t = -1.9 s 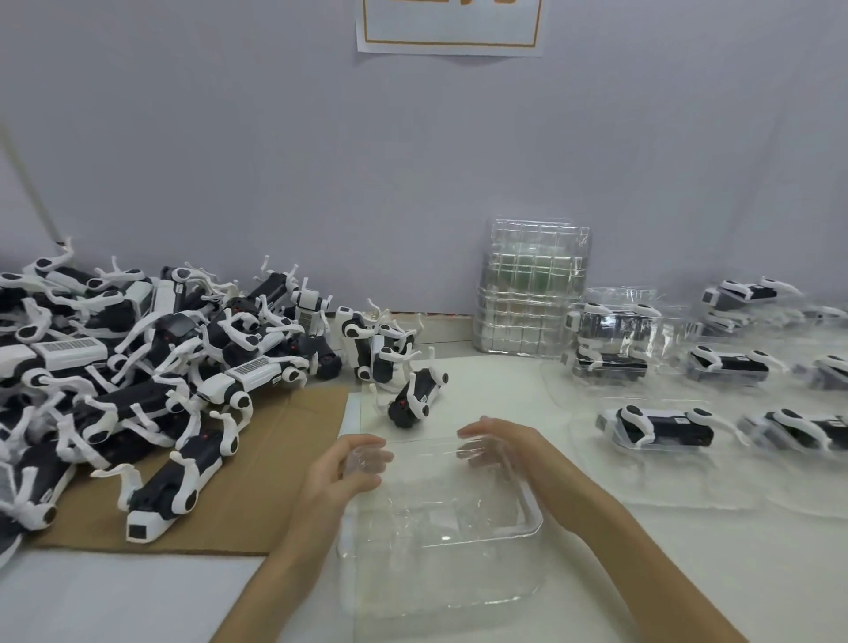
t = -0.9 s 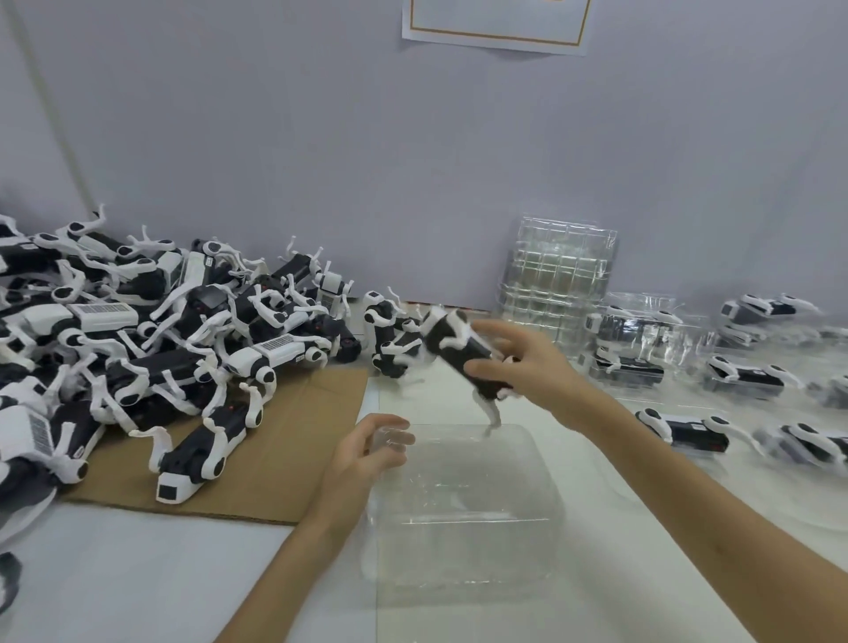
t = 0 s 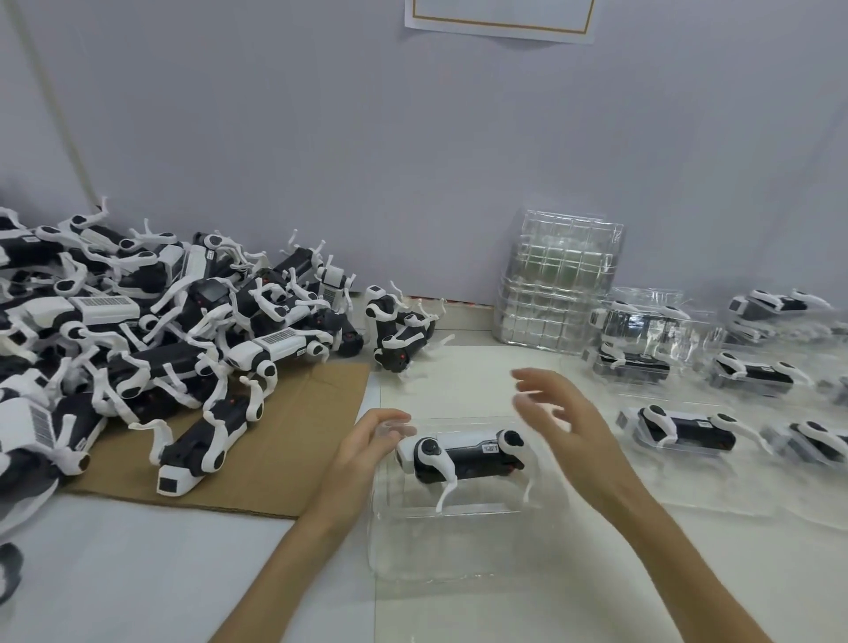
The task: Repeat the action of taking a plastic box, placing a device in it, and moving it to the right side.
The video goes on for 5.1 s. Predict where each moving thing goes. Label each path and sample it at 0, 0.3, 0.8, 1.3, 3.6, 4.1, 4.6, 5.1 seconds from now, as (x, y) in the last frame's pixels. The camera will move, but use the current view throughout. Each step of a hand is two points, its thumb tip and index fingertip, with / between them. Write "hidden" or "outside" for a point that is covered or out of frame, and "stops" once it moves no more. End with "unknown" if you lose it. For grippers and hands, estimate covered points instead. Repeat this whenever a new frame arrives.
clear plastic tray: (464, 501) (464, 495) (464, 491) (457, 489) (520, 365) stops
black and white robot dog: (464, 457) (464, 455) (469, 454) (463, 464) (521, 350) stops
clear plastic tray: hidden hidden hidden hidden (556, 225) (569, 200) (511, 222) (433, 365)
left hand: (398, 435)/(413, 422) (403, 423)/(402, 418) (429, 440)/(413, 407) (435, 441)/(410, 411) unknown
right hand: (512, 400)/(509, 375) (513, 434)/(505, 439) (523, 434)/(507, 430) (511, 442)/(512, 427) (572, 225)/(562, 207) (602, 202)/(579, 191) (549, 216)/(534, 195) (472, 404)/(463, 371)

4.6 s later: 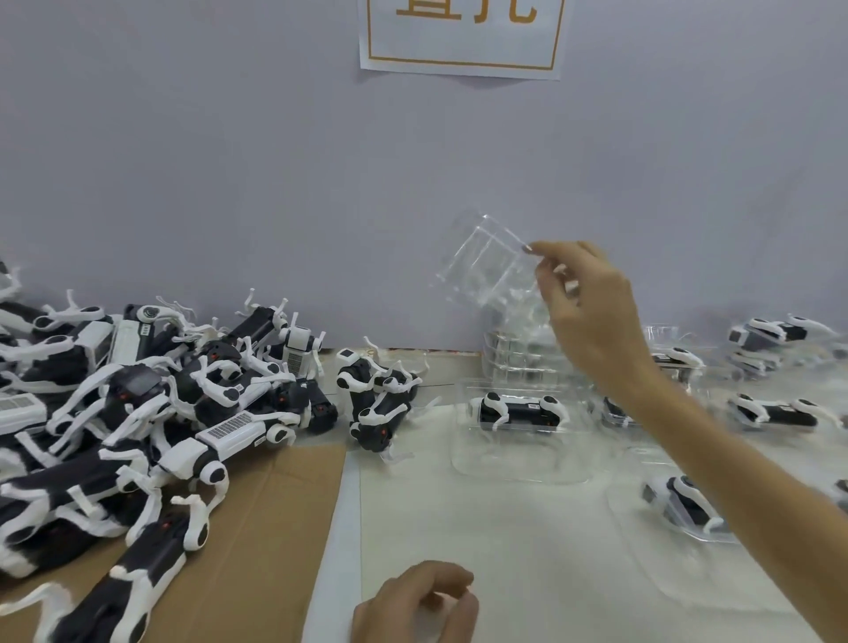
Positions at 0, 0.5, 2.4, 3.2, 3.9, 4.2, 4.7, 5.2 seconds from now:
clear plastic tray: (501, 276) (423, 471) (413, 547) outside (473, 630) (479, 632) (498, 634) outside
black and white robot dog: (383, 416) (383, 416) (383, 416) (383, 416) (381, 401) (389, 402) (423, 399) (419, 400)
left hand: (481, 596)/(489, 578) (407, 553)/(441, 544) (326, 564)/(347, 577) (430, 598)/(425, 528) (417, 599)/(421, 525) (421, 600)/(422, 527) stops
right hand: (545, 267)/(524, 244) (479, 525)/(463, 481) (513, 451)/(501, 405) (530, 557)/(518, 540) (385, 438)/(358, 405) (368, 431)/(366, 409) (419, 414)/(410, 372) (422, 403)/(414, 374)

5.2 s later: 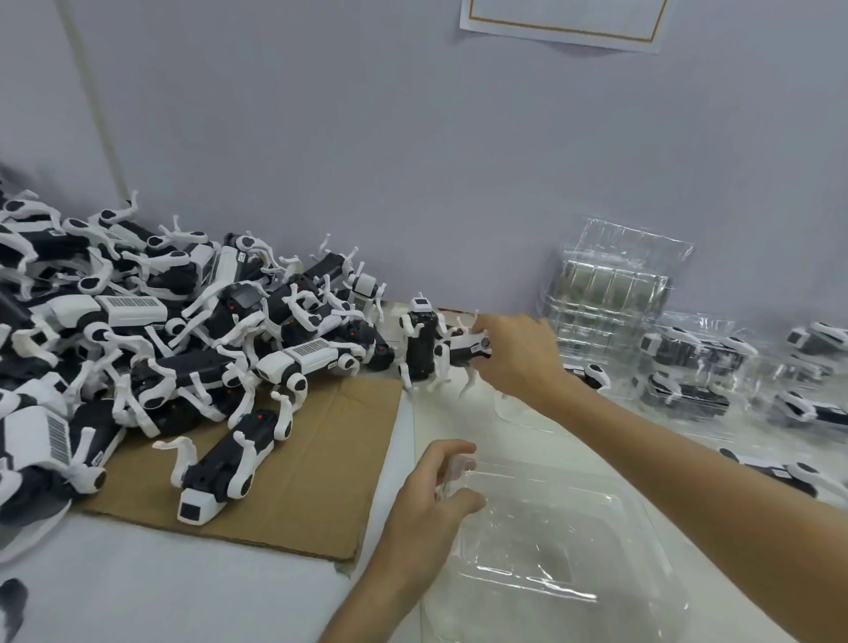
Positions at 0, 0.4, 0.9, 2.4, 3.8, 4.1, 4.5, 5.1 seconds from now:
clear plastic tray: (550, 550) (550, 556) (535, 545) (513, 536) (670, 504) (717, 507) (764, 511) (757, 506)
black and white robot dog: (477, 349) (546, 425) (561, 499) (517, 495) (672, 468) (725, 470) (774, 475) (758, 472)
robot dog packed in clear tray: (775, 477) (775, 477) (775, 477) (775, 477) (842, 487) outside outside outside
left hand: (482, 499)/(485, 448) (488, 496)/(486, 453) (489, 487)/(492, 448) (504, 498)/(453, 431) (451, 463)/(484, 464) (451, 466)/(481, 464) (453, 468)/(480, 467) (497, 505)/(514, 476)
right hand: (480, 351)/(474, 325) (565, 444)/(553, 400) (570, 516)/(555, 473) (601, 482)/(573, 431) (591, 499)/(551, 481) (654, 487)/(609, 464) (704, 490)/(655, 458) (620, 464)/(598, 440)

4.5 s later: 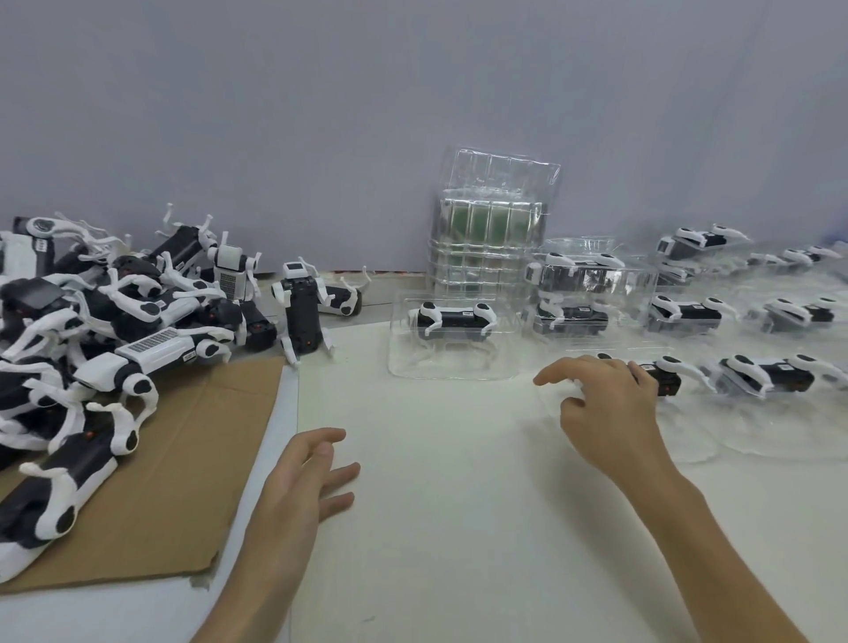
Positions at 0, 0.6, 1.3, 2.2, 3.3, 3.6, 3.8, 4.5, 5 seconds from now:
clear plastic tray: (501, 179) (501, 179) (507, 90) (403, 453) (403, 487) (390, 480) (378, 478) (406, 490) (404, 488)
black and white robot dog: (302, 310) (302, 310) (302, 310) (302, 310) (364, 286) (455, 342) (475, 362) (410, 402) (404, 439)
robot dog packed in clear tray: (768, 377) (746, 380) stops
left hand: (321, 443)/(351, 435) (370, 470)/(385, 437) (388, 520)/(384, 523) (328, 444)/(320, 392) (329, 448)/(327, 402) (304, 451)/(306, 399) (303, 448)/(282, 395) (330, 443)/(339, 414) (330, 445)/(331, 410)
right hand: (577, 407)/(531, 386) (491, 401)/(464, 382) (493, 133)/(485, 122) (330, 306)/(332, 250) (383, 254)/(354, 267) (479, 295)/(418, 315) (492, 343)/(451, 339) (419, 425)/(407, 380) (417, 451)/(382, 423)

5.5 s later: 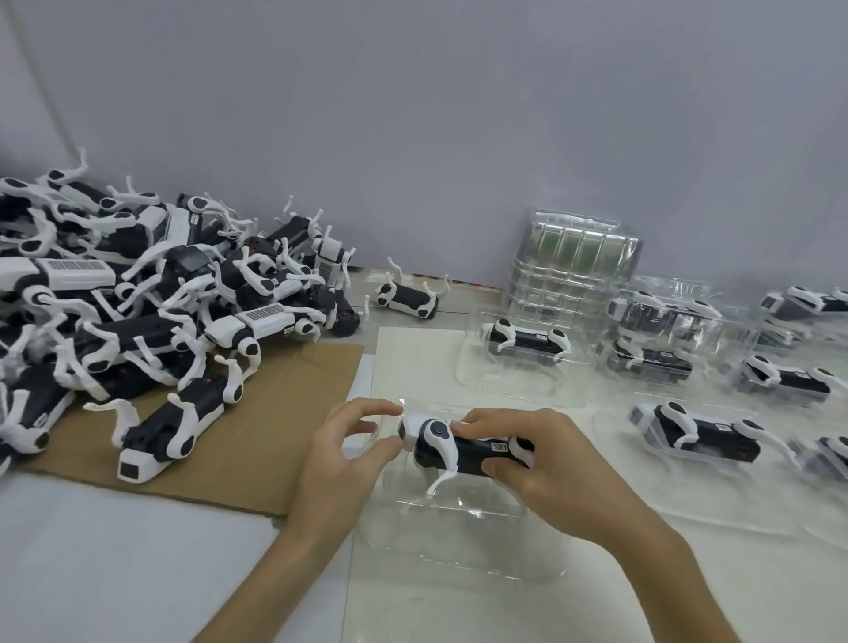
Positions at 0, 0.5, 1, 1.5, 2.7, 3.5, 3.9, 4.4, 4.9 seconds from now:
clear plastic tray: (464, 491) (456, 483) (449, 437) (434, 409) (431, 421) (477, 388) (675, 245) (696, 291) (690, 288)
black and white robot dog: (468, 449) (458, 453) (444, 420) (432, 402) (431, 412) (482, 369) (661, 234) (686, 282) (677, 277)
left hand: (399, 440)/(404, 412) (389, 436)/(398, 400) (382, 414)/(362, 358) (416, 444)/(363, 347) (400, 431)/(369, 363) (339, 413)/(371, 406) (366, 424)/(394, 420) (372, 424)/(389, 419) (419, 442)/(430, 421)
right hand: (488, 459)/(448, 432) (469, 441)/(446, 417) (535, 380)/(503, 399) (488, 403)/(491, 380) (487, 412)/(498, 392) (479, 411)/(467, 382) (647, 272)/(631, 234) (686, 293)/(677, 253) (658, 260)/(645, 219)

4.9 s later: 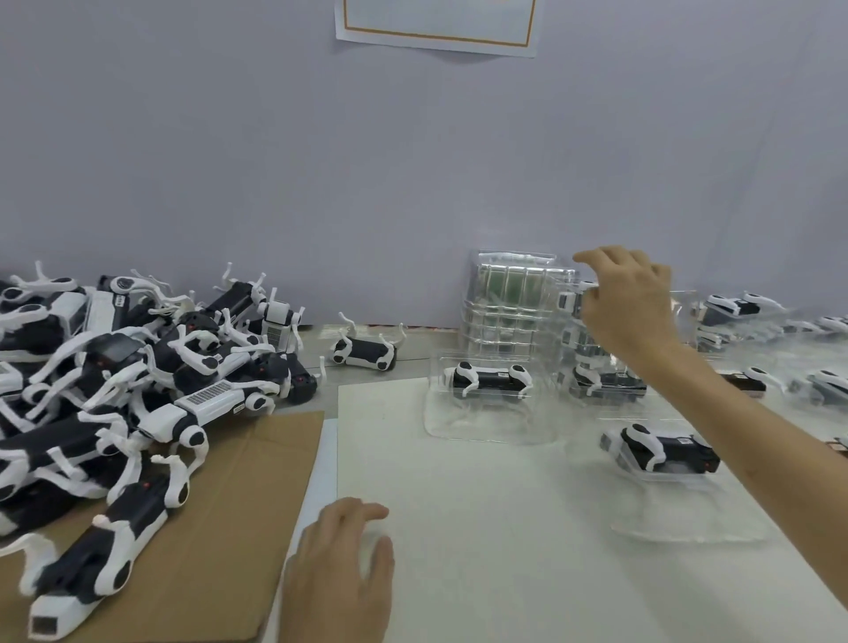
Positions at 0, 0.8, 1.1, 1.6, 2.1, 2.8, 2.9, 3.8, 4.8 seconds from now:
clear plastic tray: (629, 312) (583, 301) stops
black and white robot dog: (616, 302) (578, 299) stops
nested clear plastic trays: (521, 281) (516, 279) (516, 279) (511, 277) (491, 266) (473, 217) (477, 194) (418, 465) (500, 255)
left hand: (397, 516)/(406, 489) (415, 561)/(408, 557) (417, 554)/(409, 548) (416, 488)/(406, 544) (416, 552)/(407, 549) (432, 622)/(412, 557) (433, 624)/(413, 563) (384, 508)/(400, 491) (334, 497)/(346, 483)
right hand: (597, 291)/(579, 254) (505, 291)/(499, 265) (506, 292)/(501, 267) (506, 283)/(501, 274) (489, 267)/(476, 263) (479, 226)/(465, 204) (481, 208)/(469, 182) (386, 421)/(389, 392) (492, 231)/(486, 214)

